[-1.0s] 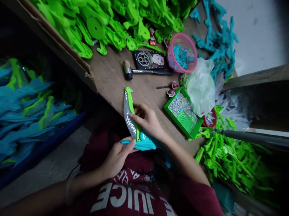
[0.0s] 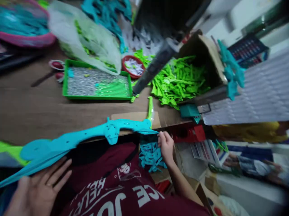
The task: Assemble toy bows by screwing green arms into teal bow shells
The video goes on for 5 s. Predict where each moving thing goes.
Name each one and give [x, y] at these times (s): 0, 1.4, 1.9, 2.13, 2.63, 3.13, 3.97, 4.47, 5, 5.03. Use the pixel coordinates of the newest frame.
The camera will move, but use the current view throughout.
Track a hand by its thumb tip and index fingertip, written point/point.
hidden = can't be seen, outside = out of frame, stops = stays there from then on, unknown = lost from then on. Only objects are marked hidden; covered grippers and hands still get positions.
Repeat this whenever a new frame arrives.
teal toy bow with green arms: [112, 130] [101, 138] [99, 138] [100, 140] [99, 132] [98, 131] [98, 130] [99, 132] stops
grey electric screwdriver: [154, 66] [154, 66] [137, 50] [133, 61] [129, 58] [129, 59] [169, 100] [162, 84] [130, 63] [131, 63]
right hand: [161, 131]/[159, 138] [171, 110]/[171, 110] [116, 69]/[120, 59] [111, 68]/[115, 64] [109, 67]/[114, 64] [109, 67]/[113, 65] [149, 109]/[154, 99] [139, 100]/[138, 93] [108, 75]/[112, 70] [107, 74]/[112, 70]

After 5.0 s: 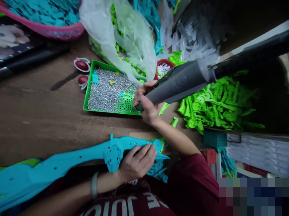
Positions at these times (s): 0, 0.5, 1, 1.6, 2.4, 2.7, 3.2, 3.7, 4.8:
grey electric screwdriver: [176, 84] [236, 151] [203, 189] [180, 76] [179, 133] [179, 189] [175, 72] [170, 71] hidden
left hand: [152, 159]/[156, 152] [149, 163]/[155, 156] [146, 167]/[149, 165] [151, 161]/[155, 156] [145, 166]/[150, 162] unknown
right hand: [141, 97]/[146, 86] [180, 148]/[189, 127] [156, 170]/[156, 154] [141, 88]/[145, 78] unknown

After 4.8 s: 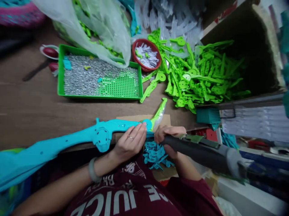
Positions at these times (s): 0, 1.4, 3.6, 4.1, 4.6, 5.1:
teal toy bow with green arms: [102, 136] [97, 134] [123, 130] [84, 139] [115, 128] [119, 128]
grey electric screwdriver: hidden [124, 31] [118, 29] [7, 166] [110, 23] [111, 34]
left hand: [143, 137]/[147, 130] [94, 145]/[93, 129] [43, 176]/[41, 170] [40, 169]/[48, 167] [39, 168]/[48, 169] [43, 165]/[53, 165]

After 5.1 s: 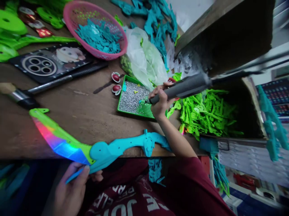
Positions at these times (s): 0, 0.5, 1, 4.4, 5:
teal toy bow with green arms: [148, 143] [100, 155] [148, 142] [148, 143] [147, 139]
grey electric screwdriver: [181, 89] [193, 92] [213, 98] [202, 105] [202, 105]
left hand: [90, 164]/[88, 166] [88, 167]/[90, 169] [89, 166]/[90, 166] [129, 177]/[132, 170] [157, 141]/[159, 128]

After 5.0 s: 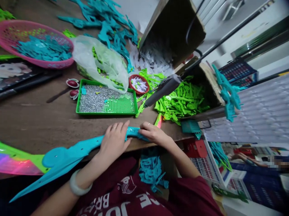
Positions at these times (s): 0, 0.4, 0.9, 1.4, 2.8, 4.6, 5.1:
teal toy bow with green arms: [118, 136] [118, 135] [118, 136] [115, 139] [94, 154] [118, 146] [117, 147]
small mallet with black handle: [25, 86] [25, 86] [25, 86] [25, 86] [15, 116] [166, 136] [154, 129]
left hand: [129, 135]/[128, 122] [128, 134]/[126, 123] [128, 134]/[127, 124] [127, 136]/[126, 129] [18, 185]/[34, 185] [140, 148]/[147, 139] [128, 155]/[135, 143]
right hand: [141, 134]/[139, 133] [141, 133]/[138, 133] [140, 134]/[139, 134] [141, 137]/[136, 135] [7, 133]/outside [173, 142]/[170, 132] [159, 138]/[152, 127]

